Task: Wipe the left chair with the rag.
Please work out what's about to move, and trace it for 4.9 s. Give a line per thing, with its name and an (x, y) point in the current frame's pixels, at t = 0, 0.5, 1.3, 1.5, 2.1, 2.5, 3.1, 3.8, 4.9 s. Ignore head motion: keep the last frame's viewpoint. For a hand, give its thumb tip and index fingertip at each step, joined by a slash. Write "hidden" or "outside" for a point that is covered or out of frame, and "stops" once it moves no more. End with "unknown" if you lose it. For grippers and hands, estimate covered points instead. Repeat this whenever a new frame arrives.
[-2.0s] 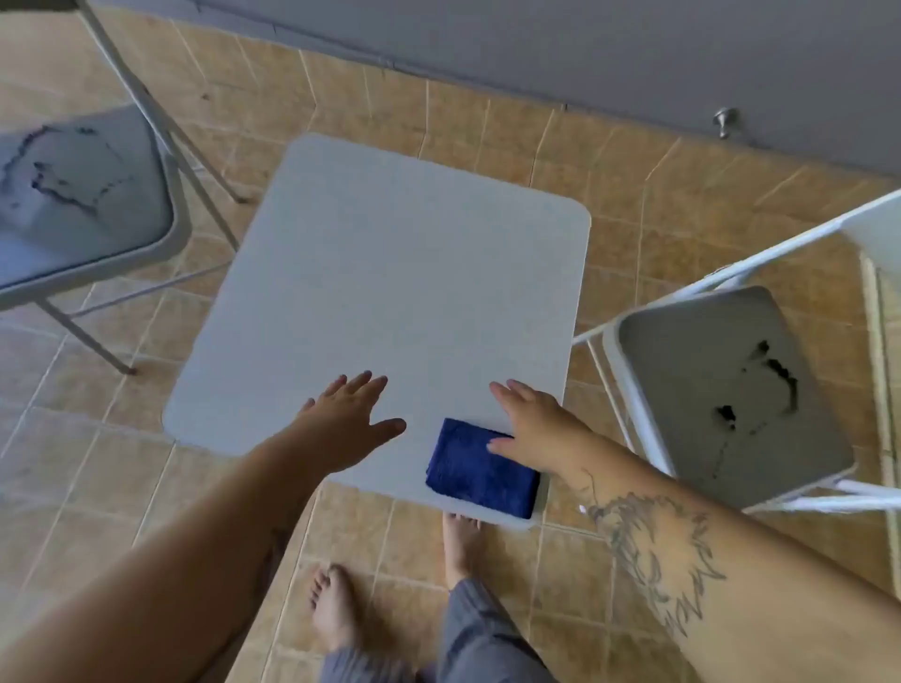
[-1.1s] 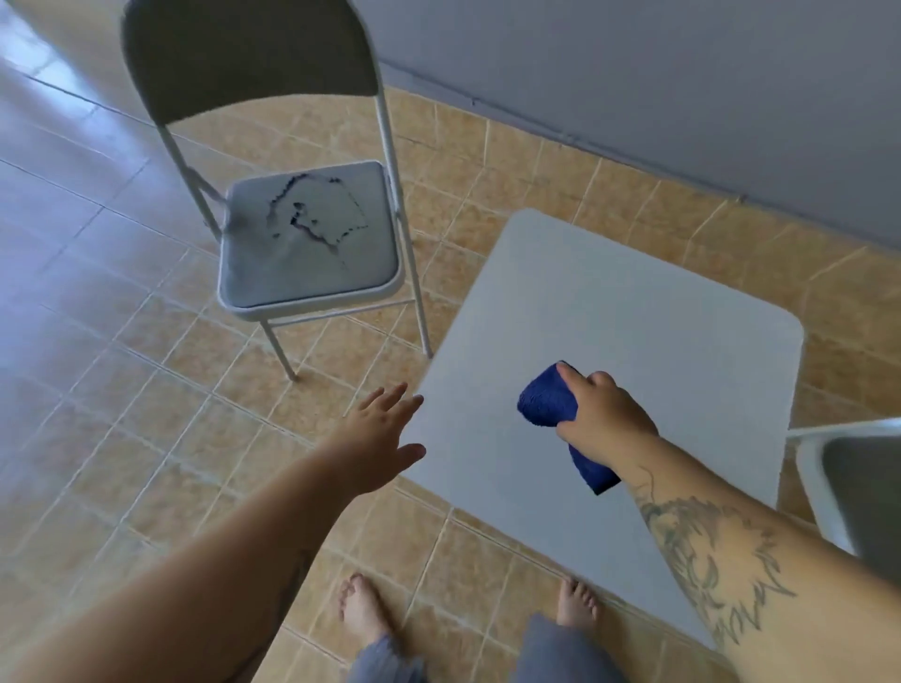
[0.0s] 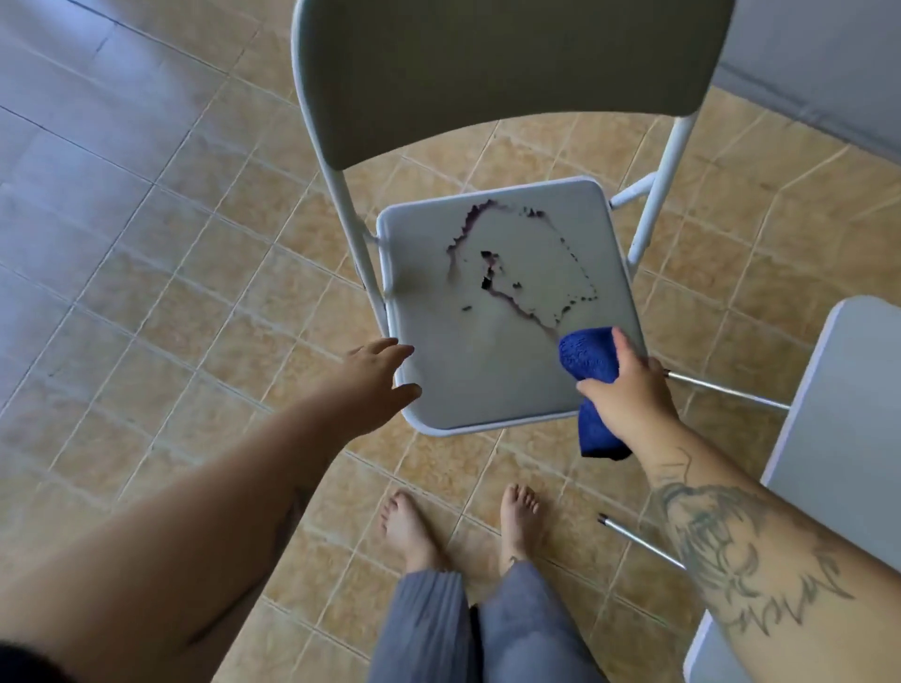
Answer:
blue rag: (591, 377) (572, 254) (428, 203) (420, 279) (526, 309) (461, 303) (433, 230) (573, 307) (862, 504)
left hand: (418, 384)/(407, 339) (459, 349)/(421, 318) (459, 349)/(420, 319) (458, 348)/(418, 319) (458, 349)/(418, 317) (460, 350)/(420, 316) (463, 346)/(419, 312) (452, 416)/(405, 359) (581, 479)/(566, 387)
right hand: (585, 373)/(622, 321) (572, 261)/(599, 233) (435, 212)/(434, 178) (437, 291)/(414, 261) (541, 328)/(531, 290) (480, 320)/(459, 286) (450, 225)/(446, 214) (573, 314)/(594, 285) (845, 506)/(886, 452)

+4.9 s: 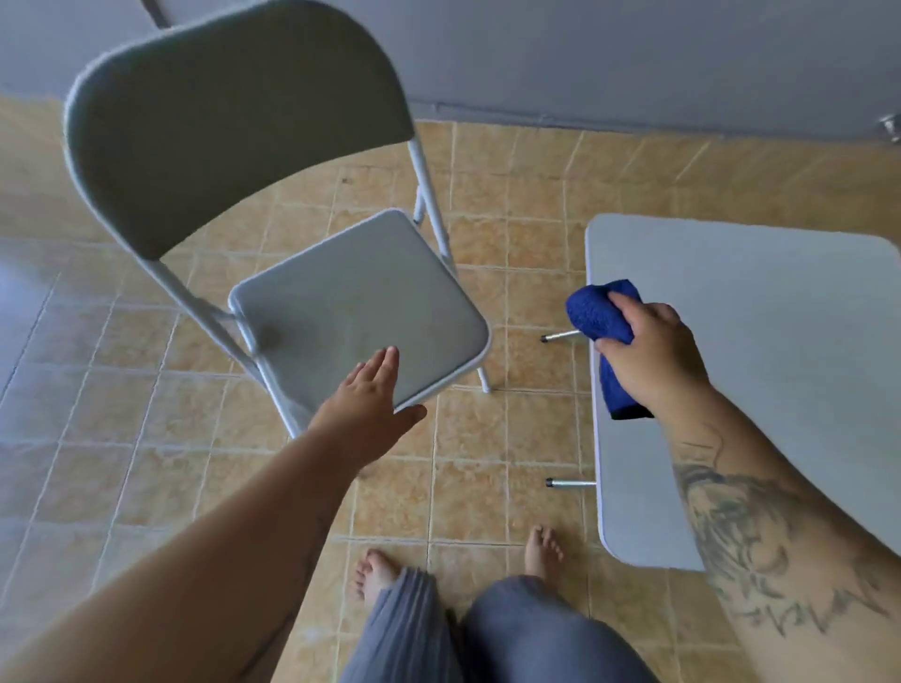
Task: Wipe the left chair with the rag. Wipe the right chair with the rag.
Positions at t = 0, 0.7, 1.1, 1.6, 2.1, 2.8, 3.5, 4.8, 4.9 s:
blue rag: (602, 327) outside outside outside outside outside outside outside outside
left hand: (425, 402)/(392, 340) outside outside outside outside outside outside outside outside
right hand: (604, 336)/(612, 290) outside outside outside outside outside outside outside outside

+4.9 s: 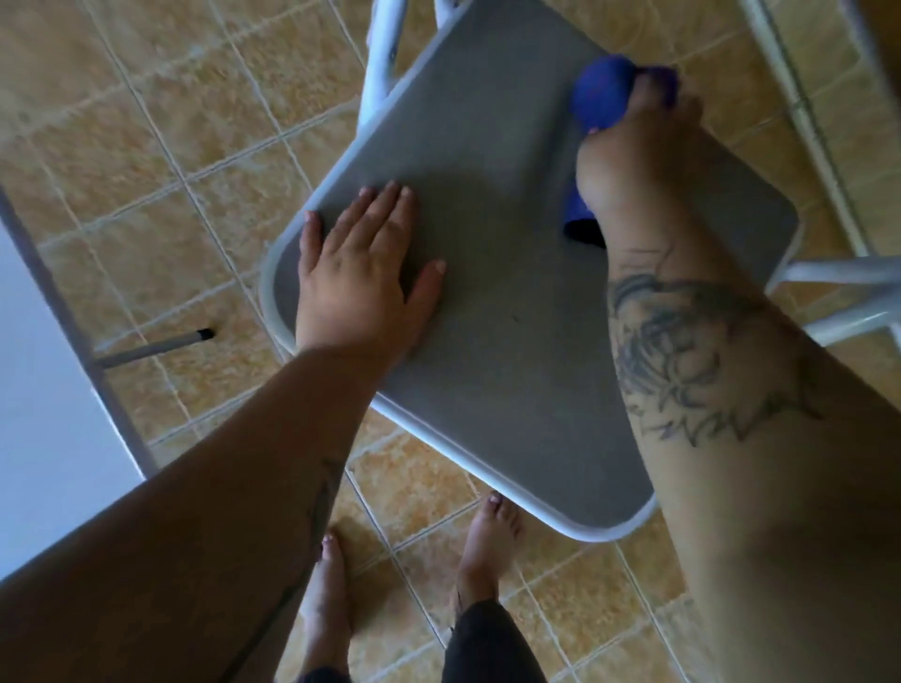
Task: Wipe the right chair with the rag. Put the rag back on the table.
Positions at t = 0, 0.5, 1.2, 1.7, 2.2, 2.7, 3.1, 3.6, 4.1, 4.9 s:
blue rag: (605, 106) (556, 378) (650, 371) (510, 417) (550, 413) (428, 537) outside outside outside outside
left hand: (437, 254)/(396, 181) (332, 282)/(315, 221) (365, 293)/(337, 228) (372, 295)/(340, 236) (531, 459)/(475, 381) (380, 614)/(390, 527) outside outside outside outside
right hand: (609, 132)/(656, 78) (569, 420)/(566, 344) (654, 407)/(683, 341) (540, 460)/(515, 381) (579, 437)/(596, 445) (475, 563)/(480, 485) outside outside outside outside

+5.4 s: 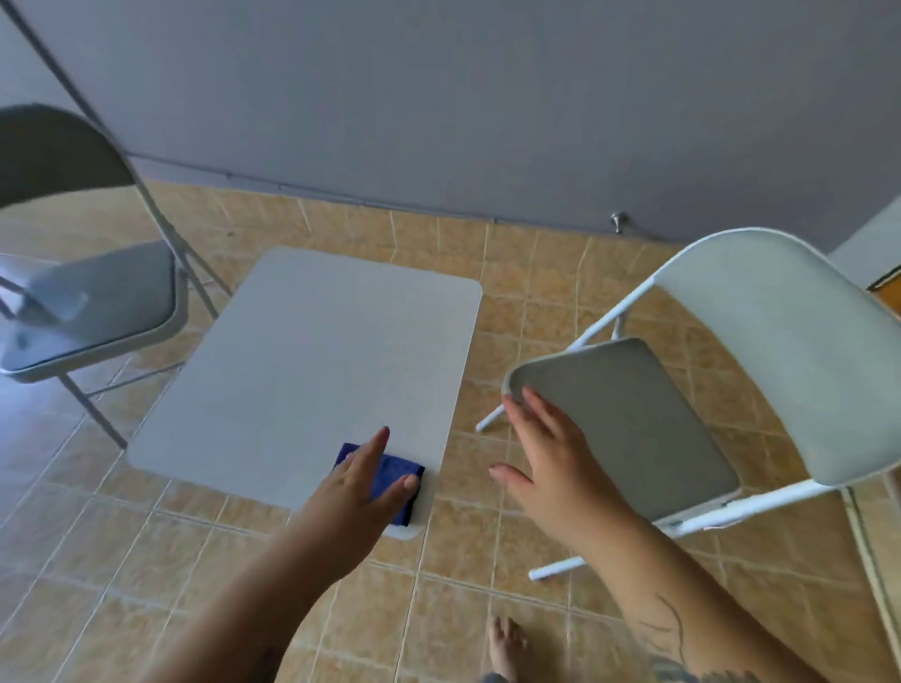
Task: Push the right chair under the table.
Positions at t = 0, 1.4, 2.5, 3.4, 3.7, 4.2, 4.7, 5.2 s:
grey folding chair: (662, 415) (662, 415) (552, 438) (486, 434) (487, 434) (489, 432) (494, 429) (441, 444)
left hand: (411, 473)/(385, 419) outside/(848, 304) (821, 446)/(769, 392) (656, 439)/(625, 395) (652, 431)/(619, 394) (654, 440)/(613, 396) (681, 402)/(617, 396) (632, 512)/(571, 507)
right hand: (489, 460)/(503, 391) (866, 239)/(814, 236) (762, 314)/(733, 323) (637, 304)/(602, 317) (642, 304)/(609, 314) (642, 303)/(613, 314) (648, 284)/(621, 313) (625, 331)/(574, 335)

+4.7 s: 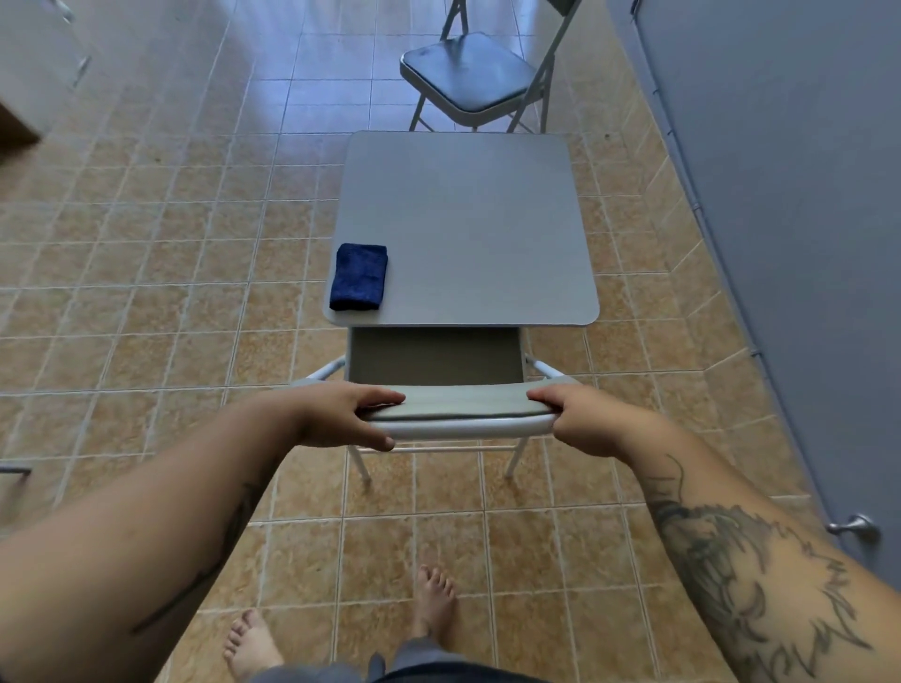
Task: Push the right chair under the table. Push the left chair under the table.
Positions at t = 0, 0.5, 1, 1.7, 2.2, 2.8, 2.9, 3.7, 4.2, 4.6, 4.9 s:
grey folding chair: (479, 70) (479, 70) (479, 70) (479, 70) (479, 70) (479, 70) (479, 70) (479, 70) (479, 70) (479, 70) (496, 75)
grey folding chair: (439, 377) (464, 170) stops
left hand: (394, 440)/(407, 394) (244, 352)/(259, 321) outside outside outside outside outside outside outside outside outside
right hand: (566, 419)/(521, 399) (416, 327)/(414, 293) (21, 86)/(60, 38) outside outside outside outside outside outside outside outside

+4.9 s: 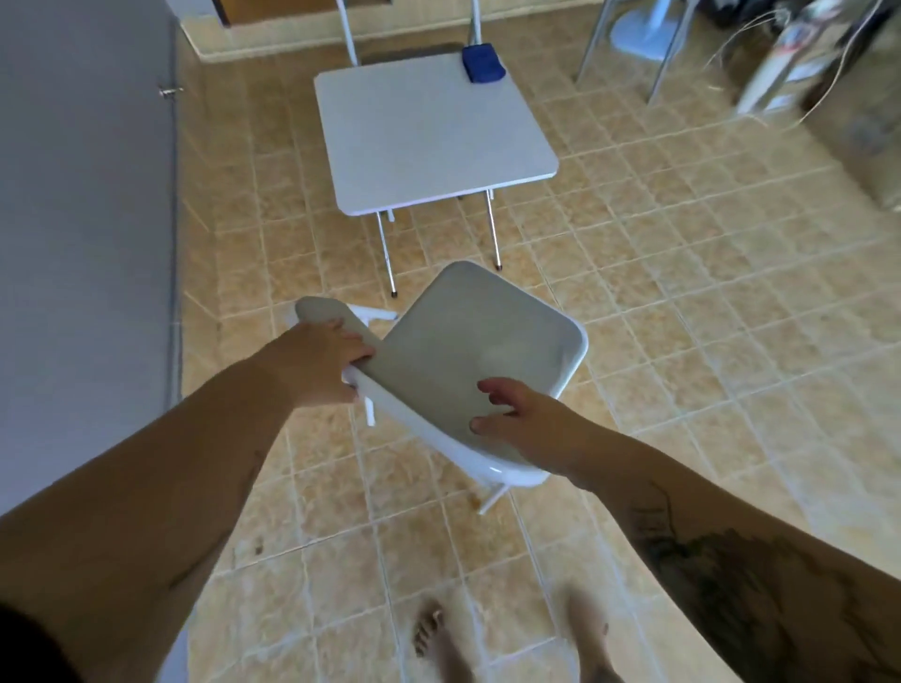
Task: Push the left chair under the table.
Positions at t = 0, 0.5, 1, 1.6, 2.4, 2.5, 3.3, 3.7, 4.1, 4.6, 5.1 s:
grey folding chair: (443, 373) (455, 368) (454, 310) (457, 248) (456, 246) (459, 246) (459, 225) (460, 222) (467, 216) stops
left hand: (355, 397)/(373, 354) (371, 408)/(361, 395) (417, 330)/(439, 307) (417, 232)/(443, 217) (386, 213)/(370, 240) (390, 218)/(371, 239) (388, 208)/(380, 220) (390, 204)/(382, 216) (410, 154)/(392, 161) (434, 35)/(398, 39) outside
right hand: (469, 421)/(477, 381) (507, 440)/(473, 409) (578, 310)/(543, 304) (560, 207)/(538, 211) (563, 189)/(564, 202) (568, 190)/(568, 202) (564, 175)/(564, 176) (565, 176)/(563, 181) (544, 136)/(558, 129) (513, 11)/outside outside

